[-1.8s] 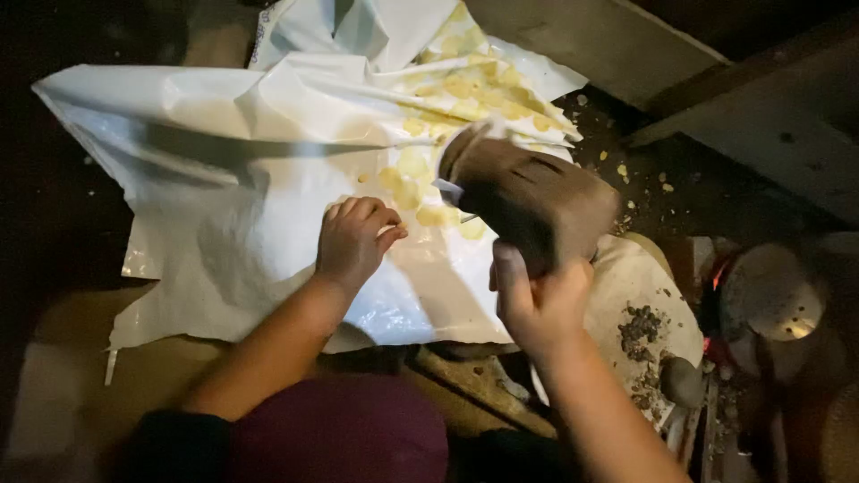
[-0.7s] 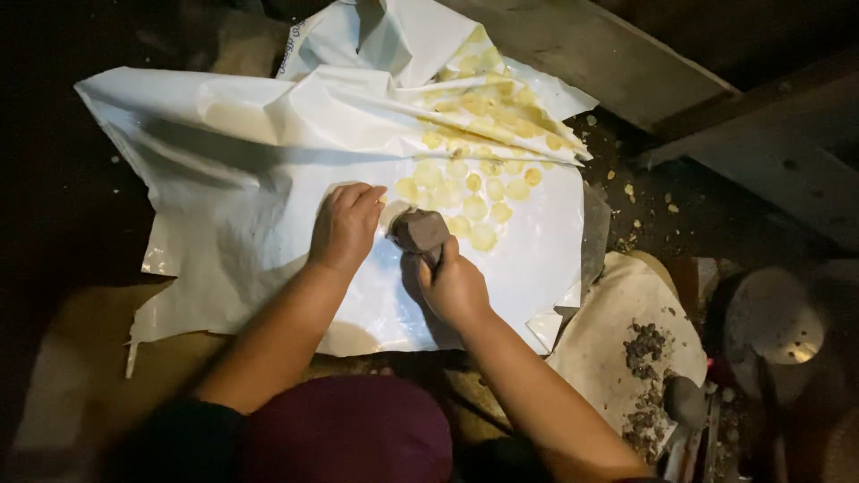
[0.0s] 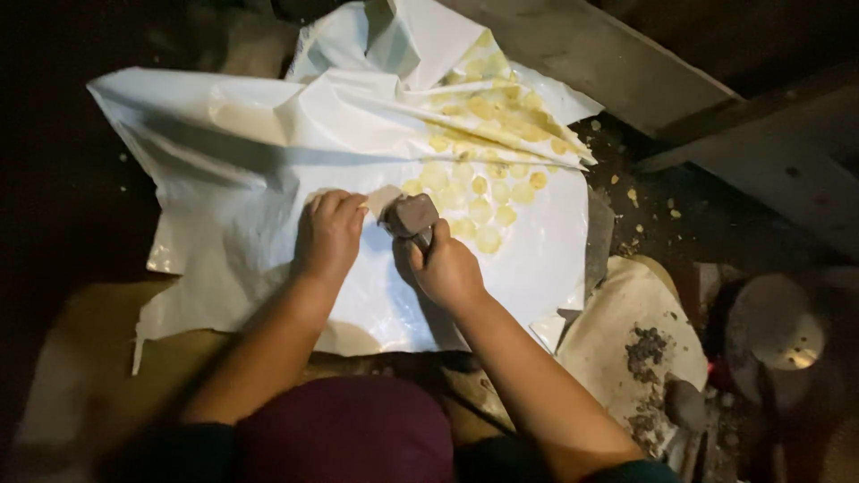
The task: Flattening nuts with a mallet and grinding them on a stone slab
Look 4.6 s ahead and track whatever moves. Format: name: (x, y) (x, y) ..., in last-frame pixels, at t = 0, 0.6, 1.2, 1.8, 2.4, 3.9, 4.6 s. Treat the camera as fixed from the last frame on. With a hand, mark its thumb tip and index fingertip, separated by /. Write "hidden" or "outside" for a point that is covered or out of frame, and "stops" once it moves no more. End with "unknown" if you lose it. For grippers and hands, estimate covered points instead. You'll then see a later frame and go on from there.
dark square-headed mallet: (415, 221) (553, 108) (398, 156) (435, 169) (454, 259) (514, 298) (574, 265)
left hand: (367, 208)/(366, 195) (381, 205)/(377, 193) (367, 226)/(358, 207) (383, 225)/(375, 218) (332, 199)/(331, 202) (472, 232)/(478, 221) (484, 241)/(499, 210)
right hand: (414, 247)/(435, 237) (466, 189)/(478, 181) (397, 196)/(423, 189) (423, 218)/(443, 215) (448, 289)/(470, 286) (505, 327)/(523, 322) (546, 282)/(544, 292)

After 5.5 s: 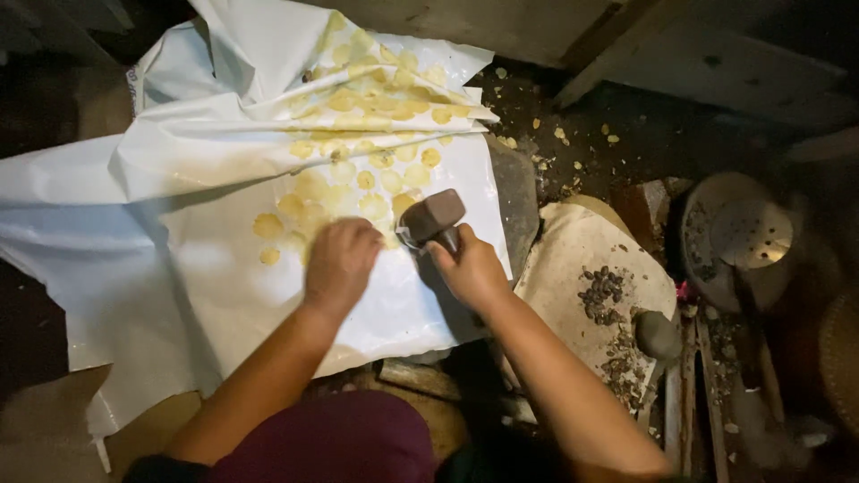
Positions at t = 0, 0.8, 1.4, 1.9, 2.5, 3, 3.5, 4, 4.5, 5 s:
dark square-headed mallet: (434, 221) (425, 232) (439, 216) (394, 255) (394, 223) (393, 232) (396, 228) (397, 232) (409, 246) (409, 246)
left hand: (378, 242)/(376, 236) (361, 222)/(365, 214) (380, 258)/(380, 228) (338, 231)/(318, 201) (348, 231)/(328, 192) (341, 248)/(327, 205) (341, 198)/(344, 192) (352, 134)/(352, 105) (422, 168)/(439, 142) (597, 354)/(595, 351)
right hand: (428, 249)/(451, 245) (425, 265)/(448, 258) (434, 262)/(459, 256) (396, 291)/(419, 276) (399, 264)/(423, 251) (396, 264)/(419, 257) (402, 259)/(421, 251) (403, 264)/(422, 255) (600, 342)/(609, 335) (762, 373)/(753, 370)

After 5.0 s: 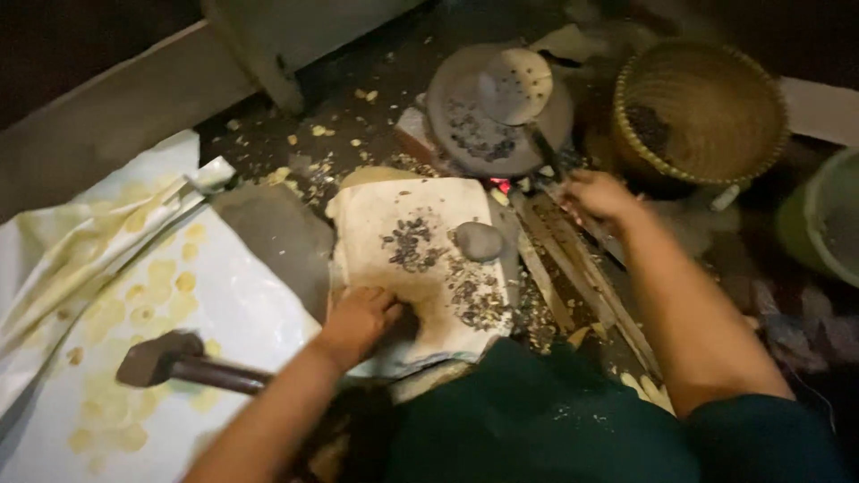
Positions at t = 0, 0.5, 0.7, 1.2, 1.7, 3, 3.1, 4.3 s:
perforated metal ladle: (517, 89) (478, 126) (453, 135) (481, 101) (485, 104) (477, 103) stops
long flat wooden slat: (597, 235) (597, 235) (597, 235) (597, 235) (597, 235) (573, 248) (610, 284) (610, 284)
brown firewood stick: (580, 262) (580, 262) (580, 262) (580, 262) (580, 262) (580, 262) (528, 239) (523, 221)
left hand: (391, 315)/(391, 312) (414, 296)/(404, 301) (409, 298)/(400, 304) (410, 299)/(397, 309) (407, 298)/(398, 305) (406, 302)/(394, 309) stops
right hand: (558, 188)/(558, 189) (550, 197)/(558, 195) (529, 196)/(524, 204) (550, 195)/(555, 171) (557, 189)/(560, 170) (540, 195)/(542, 202) (531, 267)/(542, 257) (526, 233)/(526, 214)

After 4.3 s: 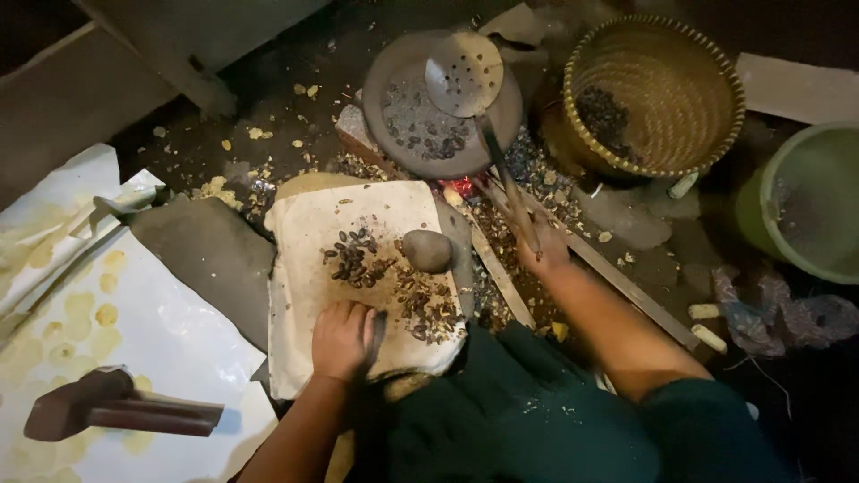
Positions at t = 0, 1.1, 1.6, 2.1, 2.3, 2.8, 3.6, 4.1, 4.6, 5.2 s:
round grey stone: (427, 250) (427, 250) (421, 249) (429, 251) (395, 249) (406, 248) (414, 252) (402, 237) (391, 243) (394, 252)
brown firewood stick: (510, 217) (496, 238) stops
handful of dark roasted nuts: (354, 256) (360, 255) (365, 255) (376, 262) (368, 259) (364, 262) (365, 256) (358, 263) (361, 263) (357, 271)
left hand: (379, 311)/(367, 319) (363, 286)/(361, 238) (375, 258)/(377, 243) (385, 263)/(385, 254) (367, 257)/(373, 241) (372, 261)/(374, 255) (387, 263)/(382, 254) (372, 263)/(366, 247) (381, 267)/(372, 254) (372, 270)/(366, 261)
right hand: (518, 225)/(520, 203) (387, 291)/(373, 278) (414, 271)/(407, 240) (424, 262)/(428, 234) (398, 264)/(395, 232) (405, 259)/(408, 237) (411, 267)/(410, 240) (394, 253)/(398, 227) (391, 258)/(390, 229) (395, 267)/(394, 240)

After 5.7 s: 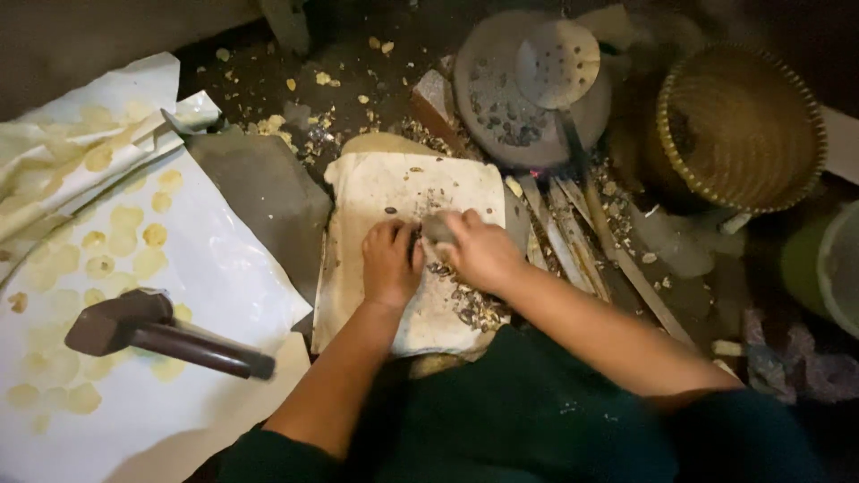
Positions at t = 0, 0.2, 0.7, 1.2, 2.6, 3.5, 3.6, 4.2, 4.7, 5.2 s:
round grey stone: (439, 228) (455, 221) (456, 225) (452, 220) (442, 234) (429, 227) (434, 233) (430, 220) (426, 226) (448, 214)
handful of dark roasted nuts: (411, 241) (412, 246) (415, 236) (410, 242) (401, 235) (398, 242) (404, 245) (399, 255) (383, 231) (409, 224)
left hand: (418, 246)/(415, 227) (419, 246)/(419, 231) (434, 244)/(428, 235) (415, 246)/(415, 227) (418, 243)/(413, 234) (409, 243)/(406, 236) (414, 247)/(410, 238) (410, 255)/(406, 240) (386, 228)/(386, 219) (415, 234)/(408, 218)
right hand: (446, 246)/(442, 216) (454, 234)/(463, 210) (457, 244)/(461, 217) (450, 238)/(459, 216) (444, 245)/(443, 219) (435, 249)/(432, 219) (440, 252)/(437, 223) (433, 233)/(436, 207) (433, 242)/(432, 214) (448, 228)/(452, 201)

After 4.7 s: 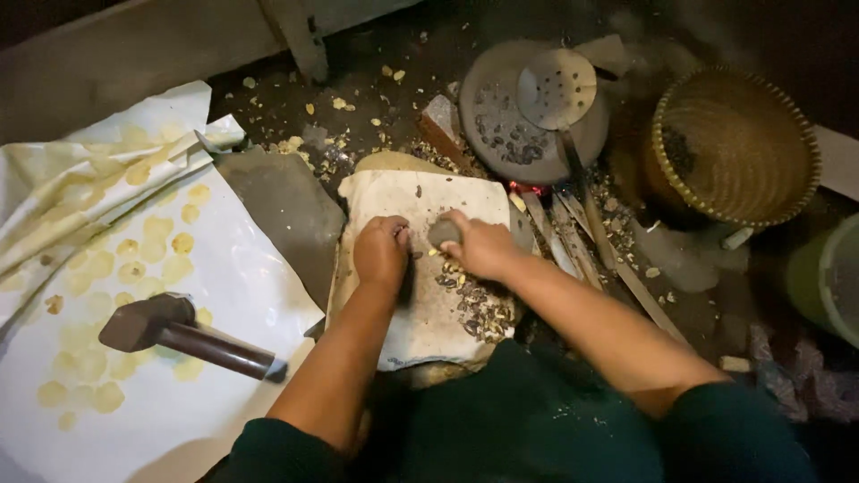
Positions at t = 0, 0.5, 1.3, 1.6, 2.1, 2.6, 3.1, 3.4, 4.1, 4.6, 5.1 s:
round grey stone: (444, 233) (465, 222) (444, 230) (451, 224) (436, 212) (450, 198) (463, 213) stops
handful of dark roasted nuts: (403, 236) (428, 230) (416, 256) (414, 235) (410, 246) (408, 249) (406, 264) stops
left hand: (405, 234)/(406, 226) (434, 240)/(427, 225) (426, 257)/(419, 247) (429, 238)/(420, 229) (431, 254)/(412, 228) (425, 258)/(409, 228) (440, 275)/(441, 260) (434, 268)/(438, 263) (434, 292)/(426, 299) (443, 293)/(439, 297) (432, 284)/(441, 287)
right hand: (450, 248)/(450, 222) (465, 235)/(470, 209) (450, 254)/(444, 227) (451, 240)/(454, 211) (436, 226)/(440, 202) (457, 225)/(450, 191) (459, 271)/(455, 262) (464, 265)/(463, 252) (476, 281)/(473, 273) (472, 279)/(477, 275) (476, 275)/(485, 274)

